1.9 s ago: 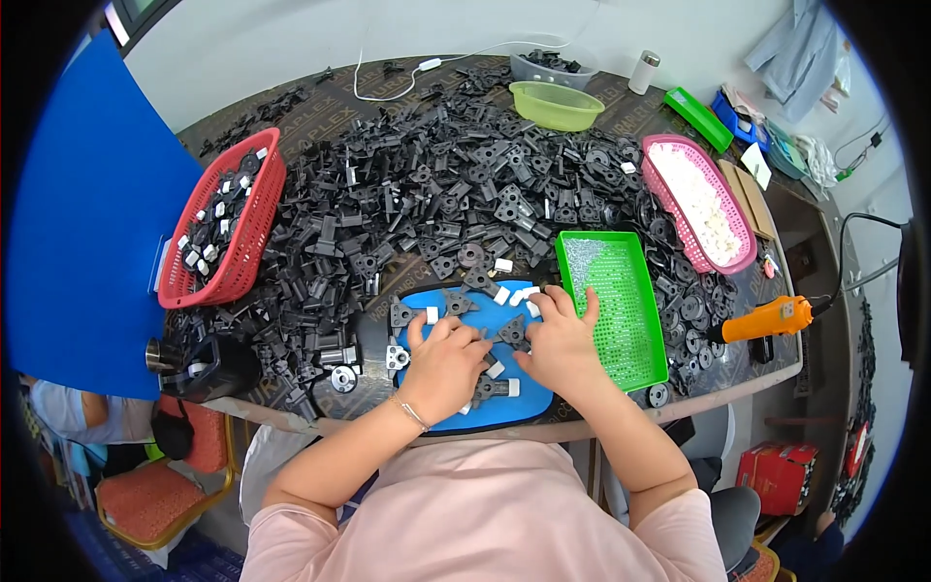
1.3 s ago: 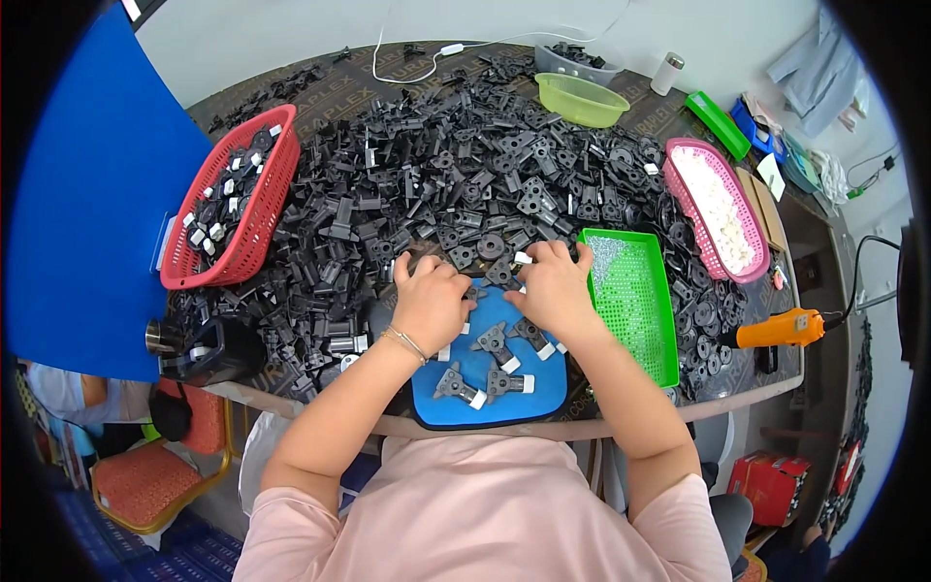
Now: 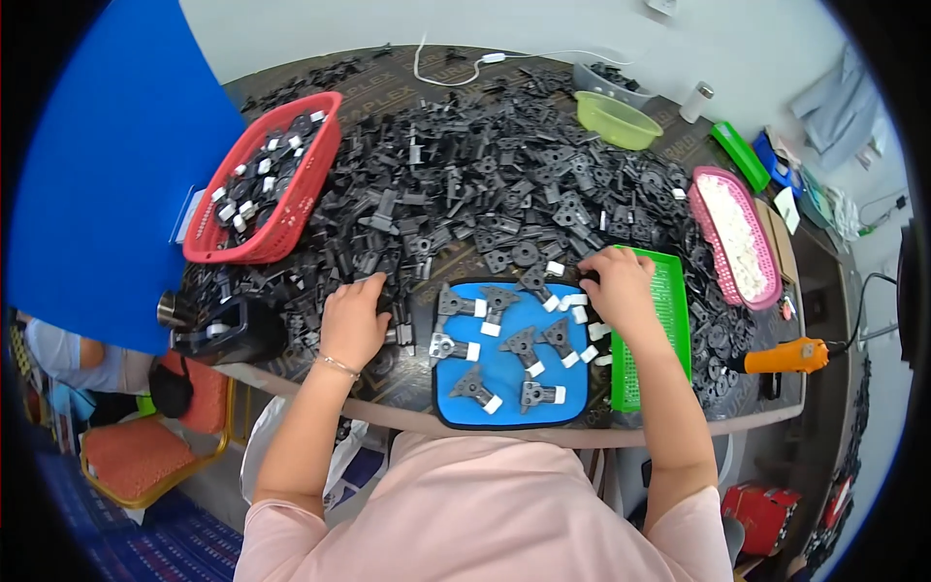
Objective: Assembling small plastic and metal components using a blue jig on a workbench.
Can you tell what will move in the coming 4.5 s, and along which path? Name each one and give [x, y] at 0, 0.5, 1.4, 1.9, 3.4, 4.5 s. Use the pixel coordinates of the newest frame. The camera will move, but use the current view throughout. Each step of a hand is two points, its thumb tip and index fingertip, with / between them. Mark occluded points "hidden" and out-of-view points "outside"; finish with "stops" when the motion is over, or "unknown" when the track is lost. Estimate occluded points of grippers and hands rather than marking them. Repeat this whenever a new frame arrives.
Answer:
black triangular plastic bracket: hidden hidden [482, 337] [500, 342] [555, 375] [594, 388]
left hand: [381, 310]/[381, 282] [376, 306]/[378, 282] [449, 317]/[462, 307] [478, 348]/[478, 326] [531, 380]/[536, 353] [568, 394]/[583, 379]
right hand: [586, 287]/[585, 270] [560, 252]/[549, 247] [505, 340]/[501, 316] [504, 350]/[505, 341] [574, 392]/[581, 377] [565, 395]/[582, 369]

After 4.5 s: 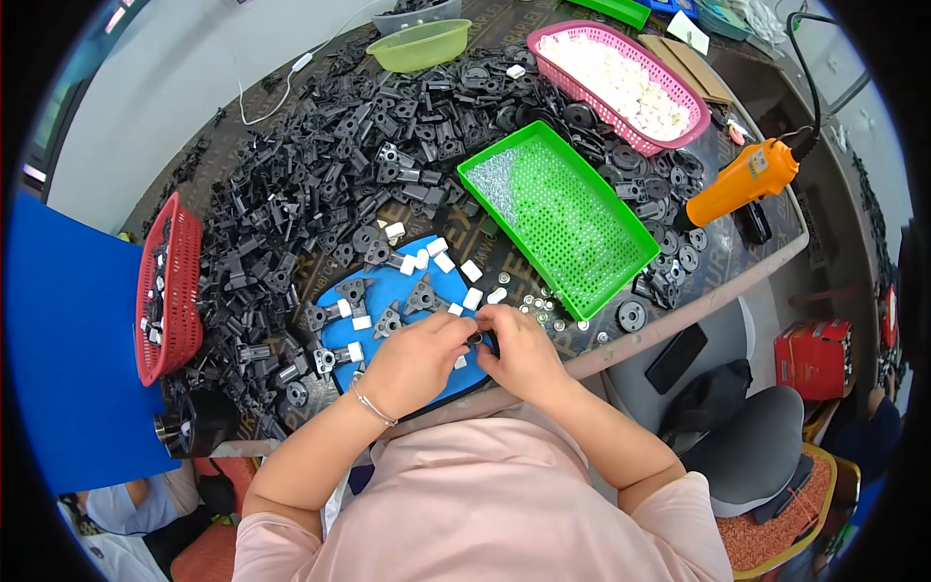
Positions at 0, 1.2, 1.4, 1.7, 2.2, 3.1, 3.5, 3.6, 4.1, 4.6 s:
black triangular plastic bracket: [482, 339] [457, 342] stops
small metal washer: hidden hidden hidden hidden hidden [423, 323] [420, 293] [426, 280] [432, 285] [422, 293]
left hand: [466, 353]/[474, 331] [439, 396]/[441, 371] [433, 377]/[430, 352] [422, 314]/[421, 289] [396, 319]/[392, 296] [359, 409]/[349, 394] [361, 419]/[352, 404] [360, 420]/[352, 407] [365, 430]/[357, 419] [372, 445]/[366, 436]
right hand: [485, 349]/[484, 316] [478, 356]/[486, 309] [488, 355]/[493, 317] [519, 289]/[511, 271] [509, 277]/[499, 270] [442, 316]/[432, 308] [443, 292]/[436, 271] [444, 278]/[441, 251] [442, 282]/[442, 248] [543, 328]/[536, 314]

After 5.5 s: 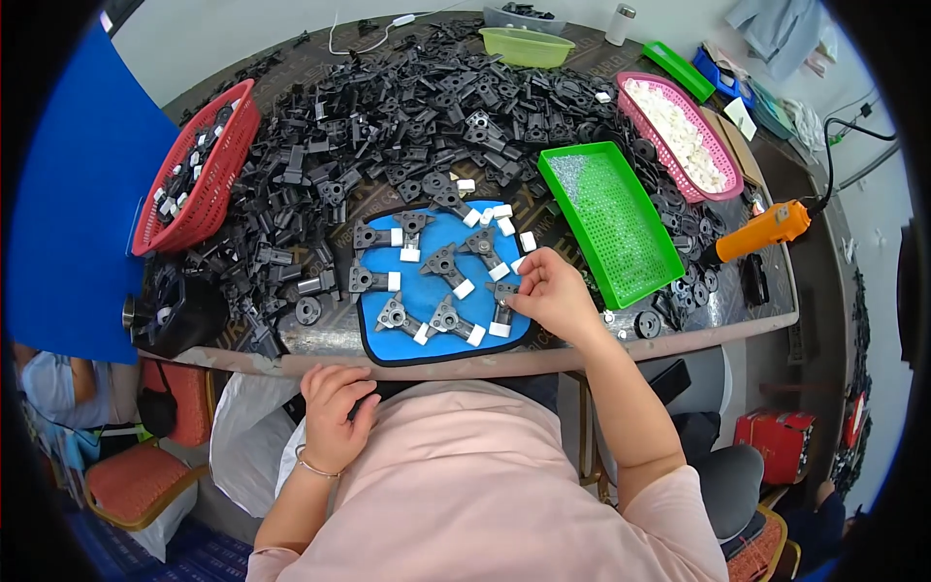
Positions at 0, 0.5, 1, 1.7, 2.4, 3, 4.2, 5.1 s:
small metal washer: hidden hidden [560, 310] [528, 305] [451, 316] stops
small metal washer: hidden hidden hidden hidden hidden [562, 290] [449, 264] [444, 264]
left hand: [372, 401]/[369, 390] [380, 380]/[378, 370] [392, 368]/[390, 358] [386, 378]/[385, 370] [377, 383]/[377, 375] [385, 376]/[383, 368] [366, 381]/[364, 373] [372, 372]/[369, 365]
right hand: [511, 301]/[521, 276] [554, 280]/[566, 257] [561, 323]/[567, 309] [537, 312]/[545, 296] [457, 326]/[463, 295] [574, 298]/[579, 284] [462, 262]/[466, 243] [575, 283]/[576, 266]

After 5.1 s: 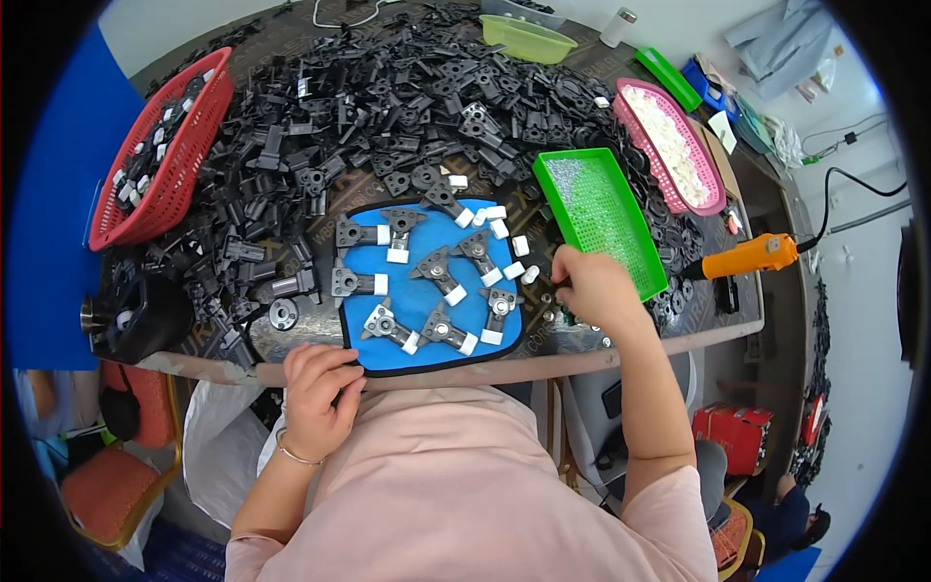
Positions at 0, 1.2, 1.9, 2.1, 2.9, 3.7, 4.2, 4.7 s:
small metal washer: [556, 290] [385, 322] stops
small metal washer: hidden hidden hidden [550, 318] hidden [348, 284] stops
small metal washer: hidden hidden hidden hidden hidden hidden [559, 303] [511, 271]
left hand: [357, 382]/[355, 375] [345, 394]/[343, 387] [357, 391]/[357, 384] [371, 384]/[372, 378] [353, 393]/[352, 385] [330, 377]/[326, 370] outside outside
right hand: [563, 290]/[566, 273] [395, 319]/[396, 291] [505, 295]/[516, 271] [558, 327]/[565, 309] [418, 288]/[422, 267] [395, 259]/[409, 228] [563, 313]/[570, 301] [511, 277]/[521, 267]

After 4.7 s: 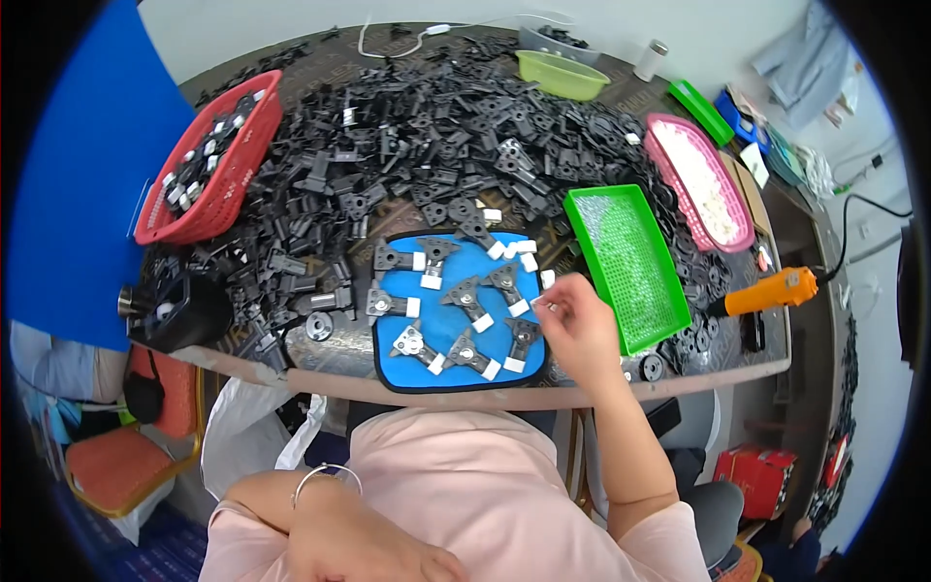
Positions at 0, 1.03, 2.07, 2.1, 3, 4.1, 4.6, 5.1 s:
small metal washer: [538, 303] [437, 250] stops
small metal washer: hidden hidden [489, 212] [489, 212] [450, 246] [409, 257] [399, 257] hidden
left hand: outside outside/[291, 581] outside outside outside/[368, 575] [152, 577]/outside outside outside
right hand: [537, 308]/[546, 298] [451, 257]/[452, 234] [494, 235]/[498, 209] [494, 235]/[498, 209] [451, 254]/[450, 233] [411, 255]/[411, 232] [397, 260]/[401, 231] [392, 308]/[396, 273]

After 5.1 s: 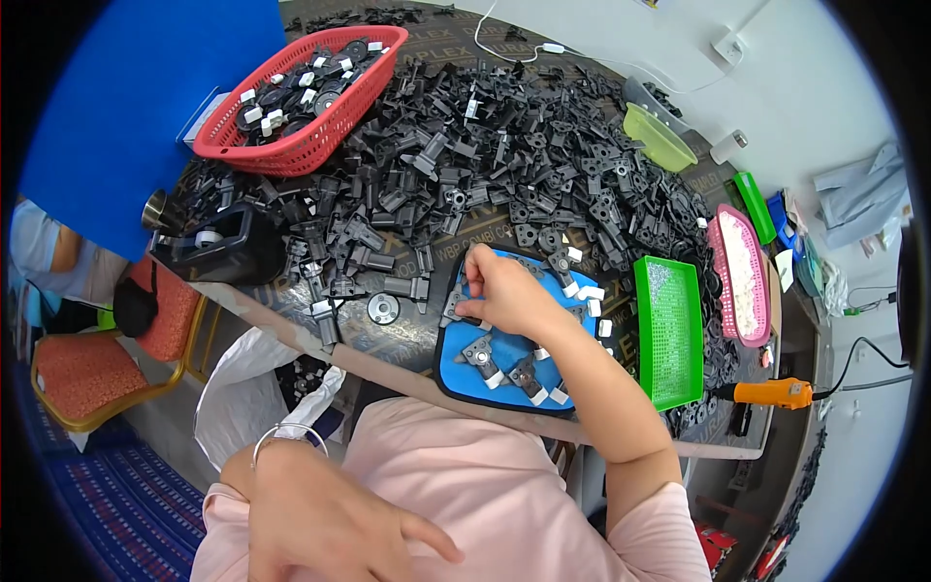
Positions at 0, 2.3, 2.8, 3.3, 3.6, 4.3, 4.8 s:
round black disc with holes: [383, 308] [383, 308] [383, 308] [383, 308] [383, 308] [467, 347] [521, 332]
left hand: outside [388, 318]/[373, 291] [386, 319]/[371, 291] unknown

